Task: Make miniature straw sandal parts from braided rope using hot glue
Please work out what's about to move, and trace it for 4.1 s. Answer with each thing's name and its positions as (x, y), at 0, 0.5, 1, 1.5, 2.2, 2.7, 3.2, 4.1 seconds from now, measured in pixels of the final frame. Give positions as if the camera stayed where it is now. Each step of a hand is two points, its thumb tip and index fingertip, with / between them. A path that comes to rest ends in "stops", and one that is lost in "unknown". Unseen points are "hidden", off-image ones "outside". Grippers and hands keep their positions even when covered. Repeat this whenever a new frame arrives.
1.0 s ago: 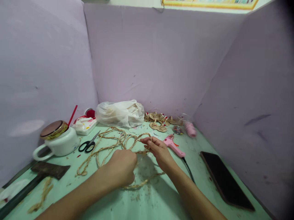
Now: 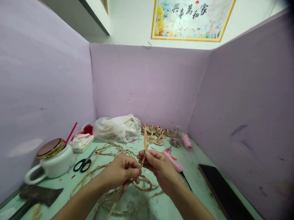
long braided straw rope: (126, 183) (122, 181) (118, 184) (118, 182) (120, 204) (118, 189) (117, 195) (117, 196)
left hand: (143, 172)/(139, 178) (139, 161)/(137, 166) (135, 154)/(130, 159) (121, 142)/(118, 146) (128, 195)/(131, 203) (136, 170)/(135, 176) (132, 164)/(132, 170) (135, 159)/(135, 154)
right hand: (144, 151)/(140, 155) (140, 155)/(139, 162) (133, 164)/(133, 172) (134, 163)/(134, 169) (125, 197)/(130, 207) (136, 161)/(137, 161) (134, 160)/(137, 163) (138, 163)/(140, 166)

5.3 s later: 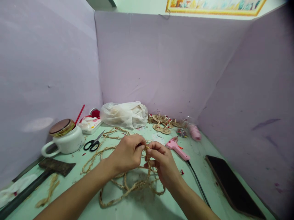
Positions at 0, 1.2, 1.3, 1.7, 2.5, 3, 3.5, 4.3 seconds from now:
long braided straw rope: (126, 175) (126, 178) (125, 177) (126, 174) (125, 178) (129, 181) (137, 179) (132, 172)
left hand: (142, 146)/(145, 151) (144, 149)/(147, 153) (144, 148)/(146, 153) (143, 147)/(146, 150) (142, 148)/(143, 156) (146, 156)/(152, 158) (143, 155)/(145, 160) (138, 147)/(140, 154)
right hand: (146, 150)/(148, 152) (147, 149)/(148, 148) (147, 148)/(148, 146) (148, 153)/(148, 153) (145, 147)/(147, 148) (149, 147)/(151, 153) (152, 143)/(153, 148) (147, 148)/(149, 152)

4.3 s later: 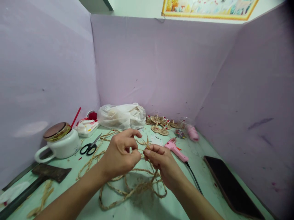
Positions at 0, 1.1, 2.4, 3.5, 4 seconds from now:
long braided straw rope: (129, 176) (127, 180) (123, 172) (128, 167) (120, 153)
left hand: (135, 150)/(137, 158) (144, 145)/(141, 158) (146, 146)/(142, 162) (129, 130)/(125, 140) (91, 111)/(92, 109)
right hand: (144, 151)/(146, 155) (140, 155)/(137, 152) (145, 154)/(148, 159) (142, 152)/(136, 154) (153, 154)/(150, 153)

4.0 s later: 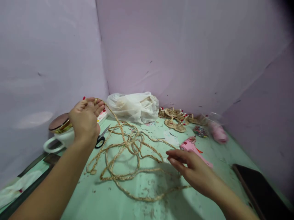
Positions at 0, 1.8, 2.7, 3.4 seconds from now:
long braided straw rope: (129, 153) (140, 159) (130, 149) (128, 150)
pink hot glue gun: (194, 150) (194, 150) (212, 152) (244, 197)
left hand: (95, 102)/(96, 100) (139, 153)/(134, 159) (165, 185)/(166, 191) (167, 217)/outside
right hand: (169, 158)/(164, 154) (208, 158)/(212, 166) (210, 149)/(205, 156) (236, 202)/(227, 195)

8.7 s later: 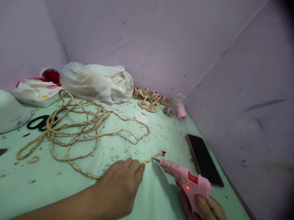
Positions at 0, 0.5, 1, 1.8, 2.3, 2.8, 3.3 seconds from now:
long braided straw rope: (87, 130) (87, 131) (81, 128) (83, 127) (84, 127) (68, 118) (72, 118)
left hand: (131, 183)/(144, 170) (133, 171)/(140, 170) (125, 147)/(125, 154) (139, 172)/(141, 180) (143, 165)/(144, 176) (130, 136)/(126, 150) (122, 133)/(110, 142)

